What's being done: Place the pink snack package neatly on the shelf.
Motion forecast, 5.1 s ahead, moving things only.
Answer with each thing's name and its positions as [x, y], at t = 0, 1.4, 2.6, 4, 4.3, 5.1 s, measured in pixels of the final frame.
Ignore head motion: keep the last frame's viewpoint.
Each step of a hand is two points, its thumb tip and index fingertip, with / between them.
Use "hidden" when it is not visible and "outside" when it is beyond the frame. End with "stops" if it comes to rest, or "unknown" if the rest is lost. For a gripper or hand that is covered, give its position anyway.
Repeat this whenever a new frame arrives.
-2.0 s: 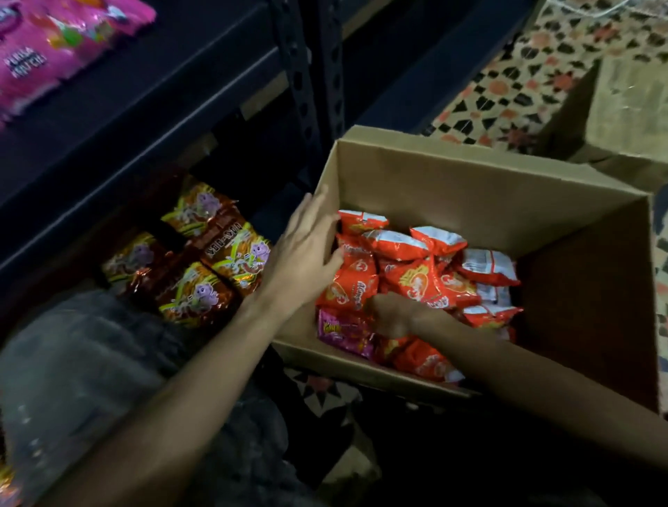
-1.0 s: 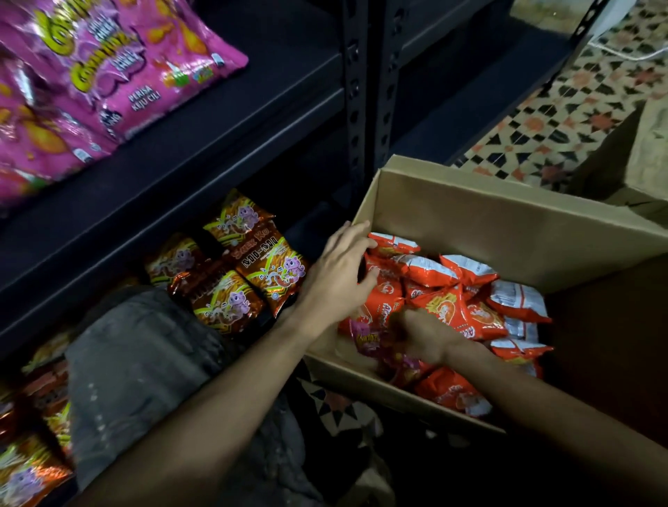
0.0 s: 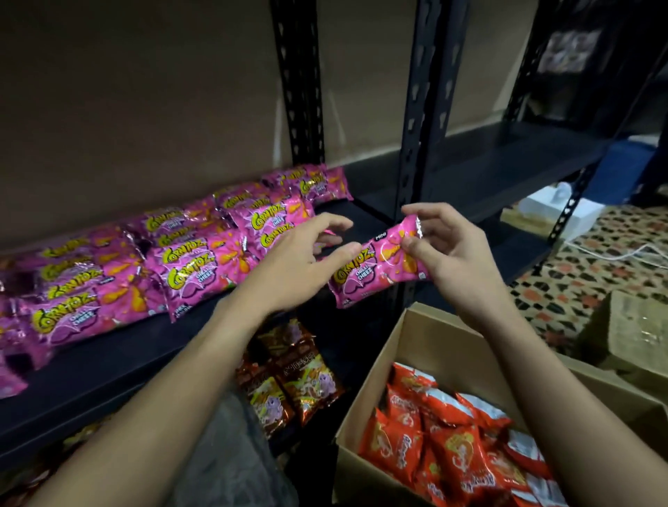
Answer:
pink Corntoz snack packet: [378, 263] [343, 181] [330, 191] stops
pink Corntoz snack packet: [282, 230] [282, 230] [282, 230] [282, 230] [294, 237] [287, 223]
left hand: [357, 247]/[355, 229] [336, 183]/[325, 175] [302, 172]/[292, 170] [278, 151]/[272, 158] [300, 215]/[294, 202] [282, 246]/[276, 198]
right hand: [405, 240]/[401, 214] [362, 247]/[352, 244] [347, 189]/[356, 183] [329, 202]/[356, 179] [333, 212]/[345, 193] [335, 218]/[341, 209]

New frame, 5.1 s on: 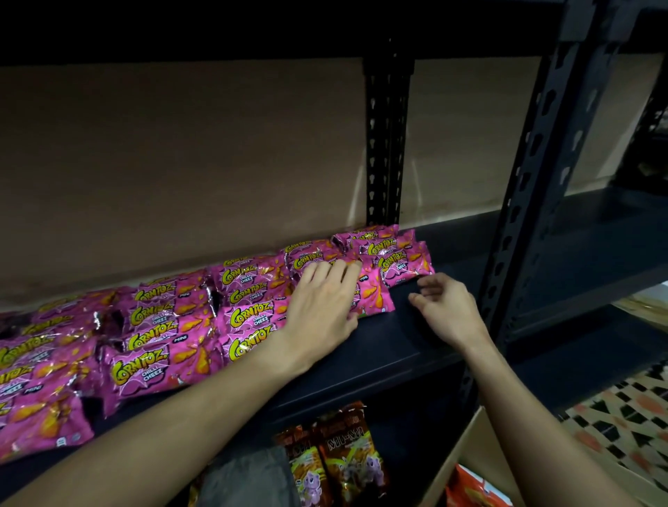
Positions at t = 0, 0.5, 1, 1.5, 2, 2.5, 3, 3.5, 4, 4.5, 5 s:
pink Corntoz snack packet: [357, 295] [360, 295] [358, 296] [356, 303] [355, 303] [350, 301] [353, 303] [350, 295] [352, 297] [353, 304] [356, 311]
pink Corntoz snack packet: [266, 343] [266, 343] [266, 343] [266, 343] [270, 351] [257, 329] [261, 328] [269, 342] [268, 332] stops
pink Corntoz snack packet: [162, 368] [162, 368] [162, 368] [162, 368] [162, 368] [162, 368] [162, 368] [162, 368] [162, 368] [160, 360] [173, 357]
left hand: [350, 322]/[350, 270] [343, 326]/[366, 261] [359, 324]/[366, 258] [353, 324]/[339, 261] [288, 345]/[285, 295] [276, 340]/[278, 304] [281, 335]/[285, 300] [284, 357]/[291, 294] [283, 352]/[289, 289] [252, 361]/[242, 295] [172, 380]/[177, 310]
right hand: [410, 296]/[417, 285] [382, 316]/[391, 297] [377, 314]/[391, 295] [380, 329]/[398, 292] [370, 319]/[389, 280] [366, 318]/[384, 278] [367, 328]/[385, 277] [363, 316]/[381, 277] [367, 325]/[385, 279] [357, 333]/[386, 265] [289, 351]/[301, 284]

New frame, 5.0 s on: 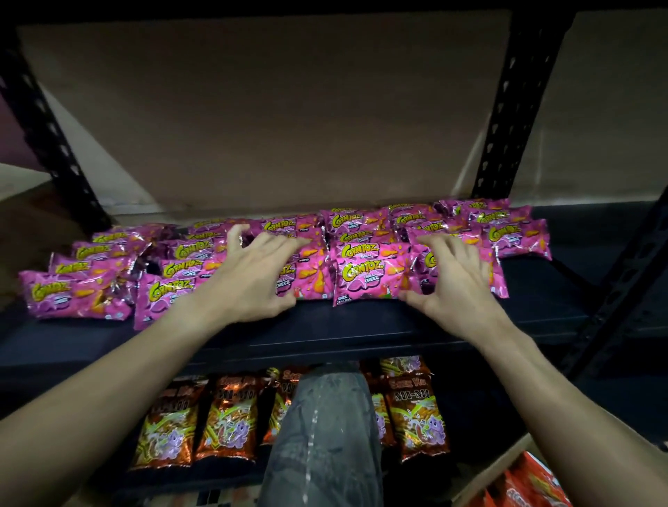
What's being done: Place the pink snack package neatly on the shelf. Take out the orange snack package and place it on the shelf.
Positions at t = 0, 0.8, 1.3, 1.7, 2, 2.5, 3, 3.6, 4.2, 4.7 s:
open cardboard box: [517, 479] [517, 479] [517, 479] [517, 479] [517, 479] [517, 479] [517, 479] [517, 479] [517, 479] outside
pink Corntoz snack packet: [290, 280] [286, 277] [277, 278] [277, 278] [277, 278] [277, 278] [277, 278] [277, 278] [277, 278] hidden
pink Corntoz snack packet: [177, 296] [177, 296] [191, 300] [195, 294] [195, 288] [185, 295] [172, 298] [172, 298] [172, 298] hidden
left hand: [300, 292]/[309, 237] [295, 286]/[302, 238] [204, 302]/[215, 248] [194, 306]/[198, 258] [190, 301]/[197, 249] [167, 315]/[175, 257] [82, 320]/[67, 276] [129, 296]/[128, 259] [445, 371]/[457, 359] [536, 489]/[537, 429]
right hand: [397, 291]/[417, 234] [377, 291]/[385, 241] [344, 298]/[349, 247] [320, 285]/[324, 240] [311, 287]/[313, 240] [286, 294]/[288, 246] [270, 296]/[270, 248] [299, 295]/[306, 249] [504, 373]/[523, 330] outside

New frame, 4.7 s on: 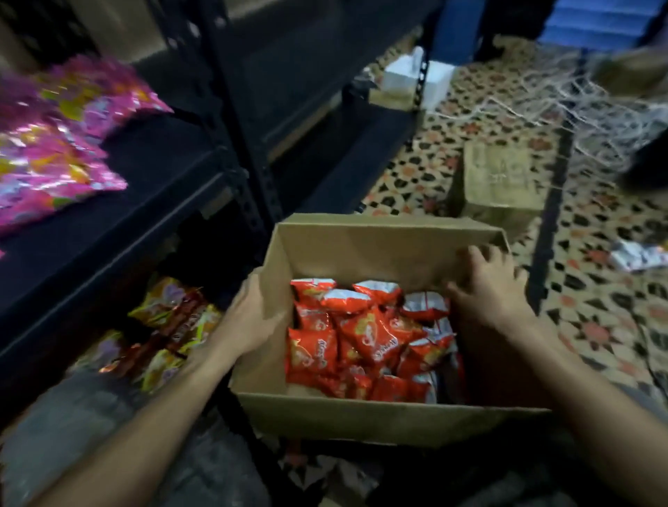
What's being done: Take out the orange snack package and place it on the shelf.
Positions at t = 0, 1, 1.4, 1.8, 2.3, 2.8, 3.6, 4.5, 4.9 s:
open cardboard box: [386, 326] [464, 255] outside outside outside outside [549, 47] [510, 97] [513, 91]
left hand: [284, 313]/[266, 271] [289, 212]/[282, 208] [386, 10]/[364, 18] outside outside outside [472, 34]/[468, 38] [452, 78]/[446, 77] [447, 90]/[443, 78]
right hand: [445, 284]/[466, 253] [666, 255]/[654, 202] outside outside outside outside [626, 7]/[616, 9] [569, 77]/[591, 58] [557, 93]/[576, 73]

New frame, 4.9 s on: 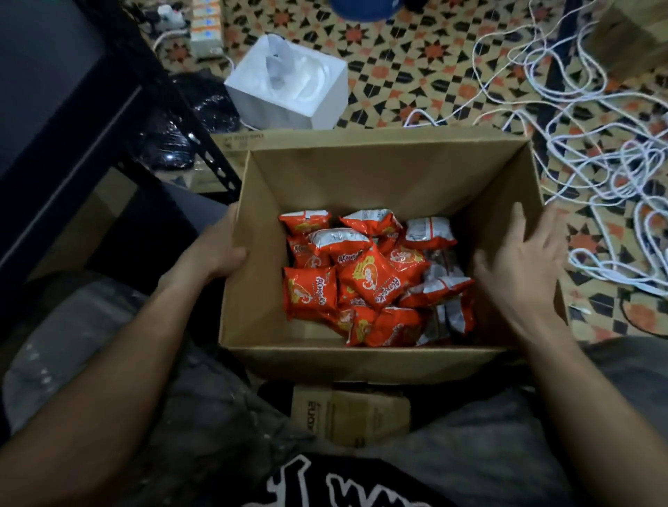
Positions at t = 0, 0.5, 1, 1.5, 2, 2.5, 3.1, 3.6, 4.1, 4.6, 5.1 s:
open cardboard box: [388, 256] [378, 273] [378, 273] [378, 273] [378, 273] [378, 273] [378, 273] [378, 273] hidden hidden hidden
orange snack packet: [305, 221] [305, 221] [305, 221] [305, 221] [290, 237] [296, 247] [170, 221] outside outside hidden hidden
orange snack packet: [338, 244] [338, 244] [338, 244] [318, 263] [326, 264] [303, 261] [138, 301] outside hidden hidden outside
orange snack packet: [429, 232] [429, 232] [429, 232] [429, 232] [411, 239] [420, 240] [317, 239] outside outside outside outside
orange snack packet: [371, 223] [371, 223] [371, 223] [371, 223] [371, 223] [357, 242] [275, 171] outside outside outside outside
left hand: [254, 251]/[251, 205] [235, 274]/[222, 233] [305, 277]/[306, 256] [306, 272]/[304, 250] [305, 272]/[305, 249] [287, 270]/[284, 252] [165, 272]/[152, 253] unknown
right hand: [480, 254]/[523, 206] [410, 342]/[398, 301] [394, 325]/[388, 308] [356, 275]/[359, 268] [387, 269]/[389, 260] [383, 259]/[389, 250] [289, 159]/[299, 153] outside outside unknown

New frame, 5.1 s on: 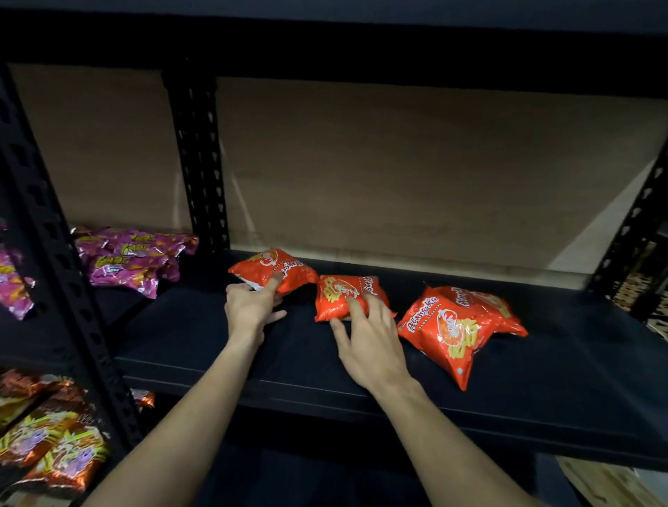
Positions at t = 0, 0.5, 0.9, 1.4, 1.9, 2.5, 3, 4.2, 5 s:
orange snack packet: [272, 271] [274, 278] [284, 283] [289, 284] [247, 261] [231, 253] [229, 251] [243, 251] [246, 261]
orange snack packet: [351, 297] [357, 310] [357, 309] [356, 309] [355, 307] [308, 285] [278, 266] [272, 262] [272, 262]
orange snack packet: [449, 331] [449, 331] [449, 331] [449, 331] [449, 331] [449, 331] [449, 331] [449, 331] [513, 363]
left hand: [281, 273]/[272, 287] [285, 271]/[283, 296] [264, 295]/[277, 277] [281, 293]/[290, 272] [249, 275]/[238, 253] [233, 265]/[228, 252] [232, 263]/[224, 251] [235, 259]/[236, 248] [480, 291]/[486, 273]
right hand: [335, 318]/[349, 297] [358, 313]/[372, 303] [356, 318]/[367, 294] [353, 320]/[365, 294] [352, 320]/[364, 292] [306, 295]/[315, 275] [272, 273]/[280, 266] [315, 293]/[318, 287] [498, 368]/[489, 337]

